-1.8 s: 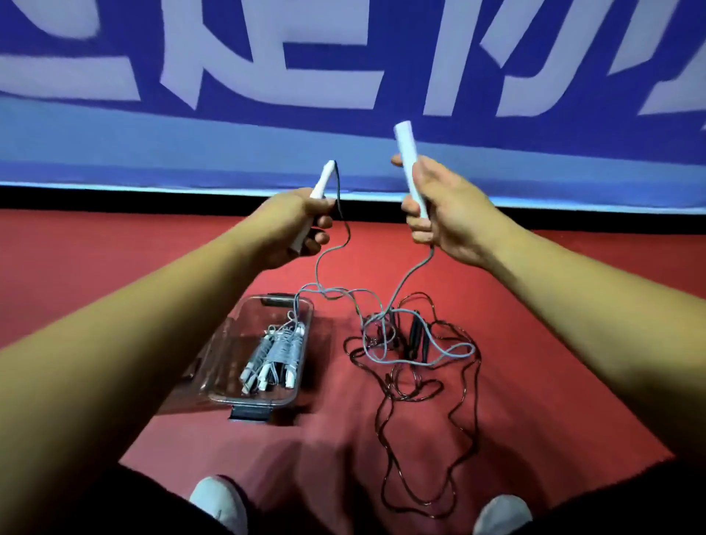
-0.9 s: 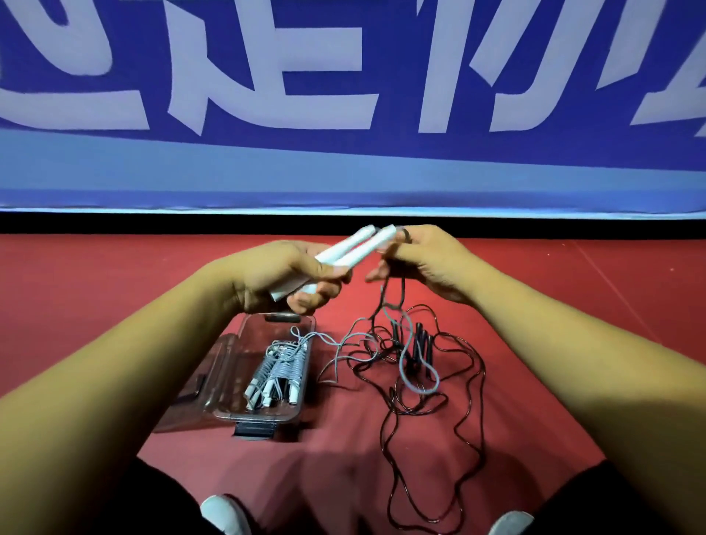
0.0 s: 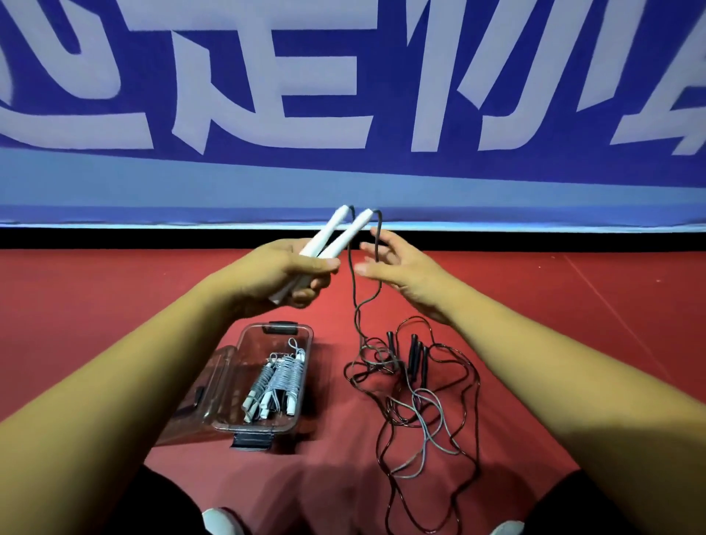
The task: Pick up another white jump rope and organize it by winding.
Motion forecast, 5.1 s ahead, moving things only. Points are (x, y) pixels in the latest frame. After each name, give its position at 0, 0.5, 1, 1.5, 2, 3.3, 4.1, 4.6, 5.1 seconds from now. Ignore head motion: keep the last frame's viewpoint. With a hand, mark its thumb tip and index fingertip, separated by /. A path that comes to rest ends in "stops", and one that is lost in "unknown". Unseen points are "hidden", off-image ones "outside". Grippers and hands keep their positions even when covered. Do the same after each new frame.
white-handled jump rope with gray cord: (328, 245) (268, 208) (275, 215) (303, 242) (326, 263) (332, 249) (259, 258) (354, 365) (342, 276)
left hand: (340, 272)/(334, 270) (293, 211)/(295, 215) (290, 204)/(307, 222) (308, 266)/(304, 265) (336, 286)/(326, 284) (339, 277)/(333, 267) (244, 276)/(258, 253) (354, 379)/(325, 365) (357, 299)/(353, 261)
right hand: (355, 276)/(363, 241) (333, 277)/(323, 293) (315, 301)/(304, 319) (342, 288)/(345, 303) (376, 268)/(385, 278) (375, 266)/(378, 287) (323, 330)/(329, 340) (375, 257)/(379, 270) (369, 295)/(377, 311)

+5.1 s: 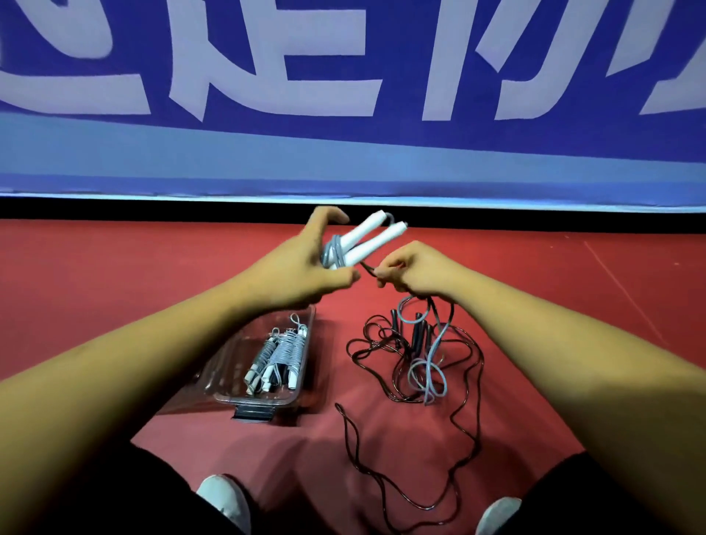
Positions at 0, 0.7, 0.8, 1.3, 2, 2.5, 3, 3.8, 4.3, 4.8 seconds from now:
white-handled jump rope with gray cord: (342, 250) (266, 238) (269, 240) (358, 335) (291, 215) (249, 221) (312, 318) (309, 228) (261, 220) (344, 309)
left hand: (357, 274)/(354, 233) (256, 263)/(248, 245) (255, 265)/(248, 247) (352, 356)/(343, 346) (309, 237)/(295, 228) (248, 241)/(245, 227) (312, 346)/(298, 322) (327, 240)/(328, 214) (271, 239)/(254, 220) (361, 330)/(331, 314)
right hand: (372, 271)/(379, 288) (325, 305)/(337, 319) (334, 299)/(340, 311) (377, 228)/(378, 242) (342, 278)/(350, 298) (329, 287)/(338, 312) (350, 242)/(367, 256) (362, 258)/(369, 280) (319, 287)/(332, 299) (356, 227)/(360, 241)

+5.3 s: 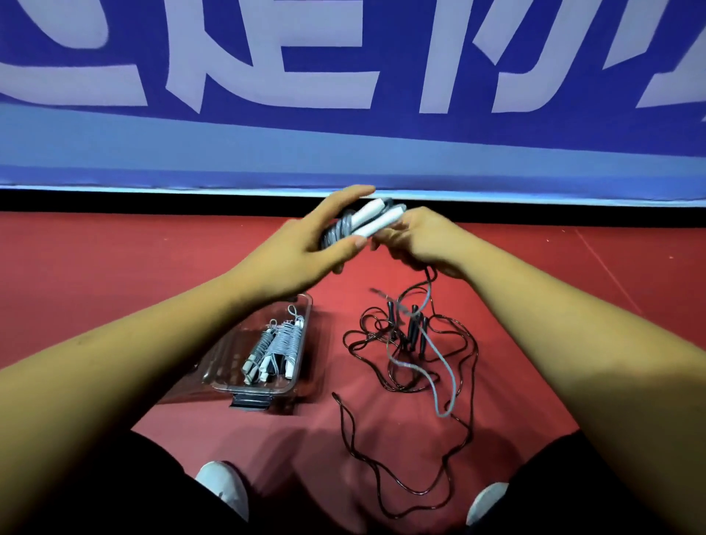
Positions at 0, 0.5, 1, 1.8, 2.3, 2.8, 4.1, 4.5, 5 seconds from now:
white-handled jump rope with gray cord: (344, 228) (273, 213) (314, 273) (325, 232) (281, 222) (345, 307) (223, 199) (224, 201) (275, 199)
left hand: (362, 241)/(372, 197) (288, 230)/(272, 213) (319, 295)/(312, 271) (344, 238)/(349, 228) (280, 235)/(272, 218) (368, 327)/(327, 315) (246, 186)/(236, 212) (250, 188)/(231, 217) (303, 188)/(291, 212)
right hand: (371, 229)/(374, 246) (320, 277)/(335, 291) (334, 247)/(343, 263) (357, 260)/(357, 275) (324, 282)/(335, 288) (363, 237)/(366, 252) (335, 266)/(332, 291) (353, 265)/(348, 277) (343, 258)/(347, 246)

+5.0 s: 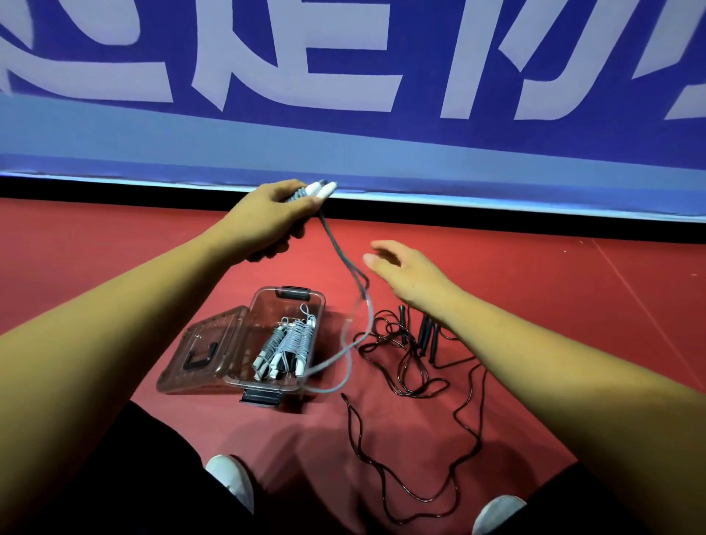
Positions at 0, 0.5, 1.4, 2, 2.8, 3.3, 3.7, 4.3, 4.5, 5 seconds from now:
white-handled jump rope with gray cord: (300, 199) (277, 207) (227, 237) (205, 227) (320, 216) (339, 274) (354, 236) (298, 213) (285, 207) (263, 202)
left hand: (328, 189)/(315, 212) (300, 201)/(283, 221) (246, 230)/(232, 249) (218, 216)/(208, 232) (336, 222)/(336, 222) (338, 286)/(341, 269) (383, 243)/(381, 234) (320, 175)/(316, 189) (306, 166)/(300, 184) (282, 183)/(277, 204)
right hand: (363, 260)/(366, 248) (349, 276)/(349, 278) (399, 220)/(393, 245) (391, 298)/(398, 303) (345, 269)/(340, 279) (353, 258)/(358, 273) (378, 237)/(391, 263) (362, 249)/(371, 275) (361, 256)/(368, 281) (360, 280)/(357, 297)

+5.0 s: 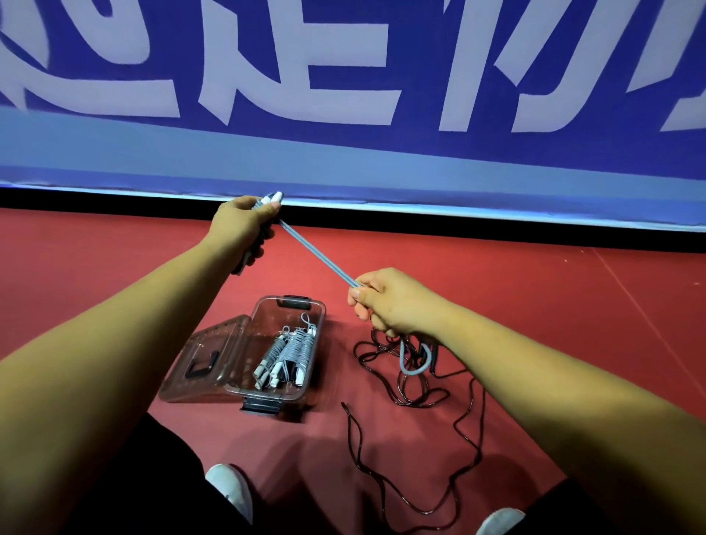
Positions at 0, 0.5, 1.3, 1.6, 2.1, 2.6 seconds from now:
white-handled jump rope with gray cord: (263, 215) (290, 247) (369, 309) (334, 221) (328, 303) (353, 265)
left hand: (282, 197)/(277, 216) (298, 251)/(292, 240) (393, 329)/(372, 322) (354, 217)/(363, 206) (325, 314)/(333, 299) (361, 287)/(361, 262)
right hand: (356, 290)/(353, 307) (371, 298)/(357, 313) (407, 235)/(402, 234) (376, 295)/(372, 303) (337, 292)/(357, 307) (372, 271)/(381, 290)

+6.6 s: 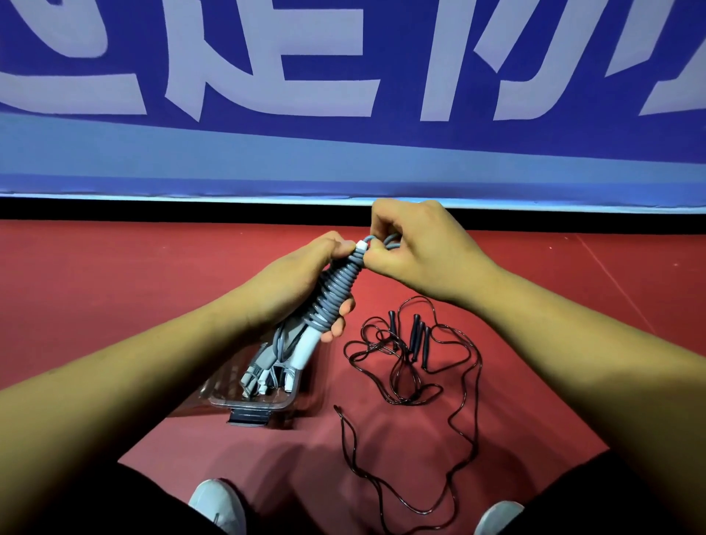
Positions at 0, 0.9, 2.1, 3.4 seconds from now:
left hand: (353, 245)/(348, 264) (366, 238)/(350, 257) (357, 236)/(366, 261) (359, 226)/(369, 257)
right hand: (368, 244)/(385, 241) (364, 241)/(378, 245) (365, 239)/(368, 249) (358, 232)/(372, 258)

